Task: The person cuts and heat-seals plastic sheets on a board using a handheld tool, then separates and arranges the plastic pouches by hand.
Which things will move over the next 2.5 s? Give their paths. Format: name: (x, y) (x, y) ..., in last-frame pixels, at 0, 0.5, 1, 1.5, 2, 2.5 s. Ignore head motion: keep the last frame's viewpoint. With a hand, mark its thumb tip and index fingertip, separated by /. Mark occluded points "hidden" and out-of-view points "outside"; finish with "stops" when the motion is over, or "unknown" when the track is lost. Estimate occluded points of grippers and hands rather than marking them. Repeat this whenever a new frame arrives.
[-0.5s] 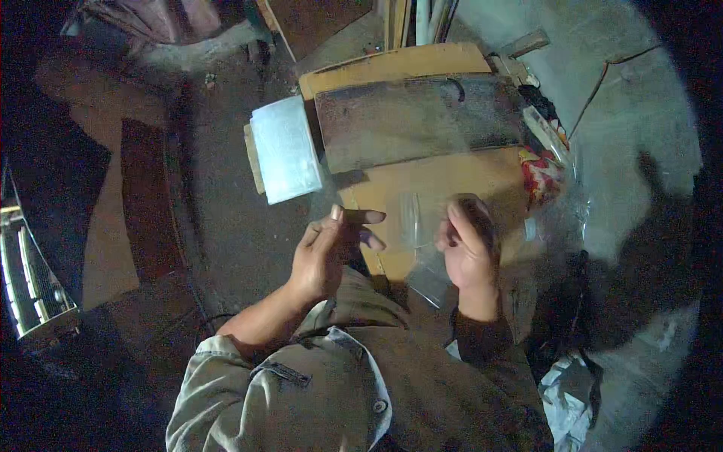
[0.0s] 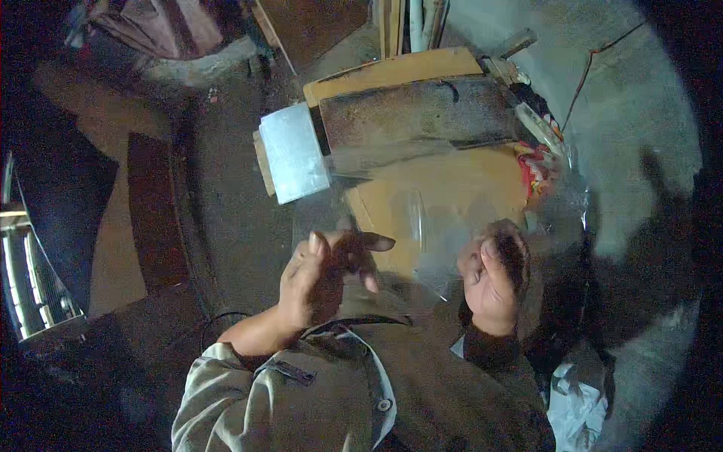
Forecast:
large clear plastic sheet: (429, 209) (462, 239) (514, 225) (574, 195) (555, 235) (568, 221)
left hand: (308, 230)/(375, 245) (412, 280)/(417, 273) (452, 269)/(455, 260) (439, 254)/(441, 249) (421, 256)/(423, 250) (377, 263)/(375, 256)
right hand: (485, 244)/(486, 237) (482, 258)/(480, 254) (548, 209)/(541, 199) (605, 235)/(602, 232) (590, 241)/(588, 246) (560, 238)/(578, 235)

